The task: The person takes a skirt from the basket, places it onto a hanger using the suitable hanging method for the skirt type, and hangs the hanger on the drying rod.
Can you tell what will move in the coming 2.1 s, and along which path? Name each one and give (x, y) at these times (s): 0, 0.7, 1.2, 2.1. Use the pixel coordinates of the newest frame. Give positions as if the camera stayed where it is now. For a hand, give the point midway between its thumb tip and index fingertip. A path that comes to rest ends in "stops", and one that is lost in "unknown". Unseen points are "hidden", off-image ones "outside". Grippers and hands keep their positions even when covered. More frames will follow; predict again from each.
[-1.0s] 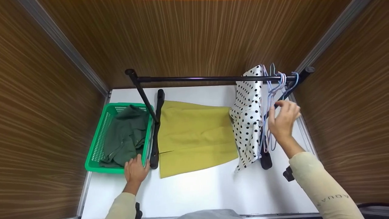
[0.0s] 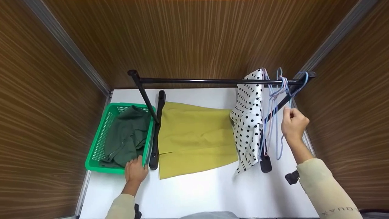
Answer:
light blue hanger: (288, 116) (283, 128) (243, 149) (236, 132)
right hand: (290, 110) (282, 128) (240, 146) (239, 130)

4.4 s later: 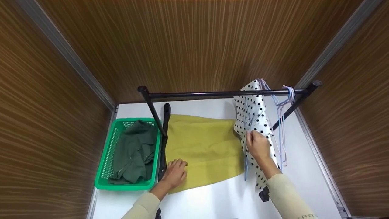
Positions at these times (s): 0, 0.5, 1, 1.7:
mustard yellow skirt: (202, 151) (202, 151) (202, 151) (197, 145)
left hand: (190, 166) (210, 172) (230, 180) (221, 155)

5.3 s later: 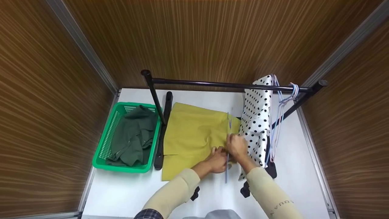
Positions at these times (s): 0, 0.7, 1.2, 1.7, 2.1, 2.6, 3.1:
light blue hanger: (228, 144) (225, 146) (225, 147) (222, 145) (220, 143) (216, 142) (212, 141)
left hand: (233, 161) (228, 158) (230, 155) (228, 148) (223, 127) unknown
right hand: (233, 136) (236, 142) (235, 150) (236, 149) (231, 141) (230, 140) (236, 136)

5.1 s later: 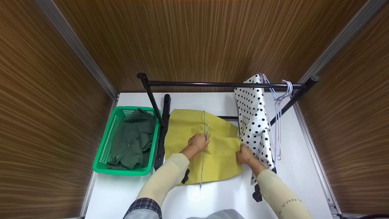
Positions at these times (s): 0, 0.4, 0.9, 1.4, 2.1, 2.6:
light blue hanger: hidden (203, 143) (204, 144) (206, 144) (209, 139) (218, 141)

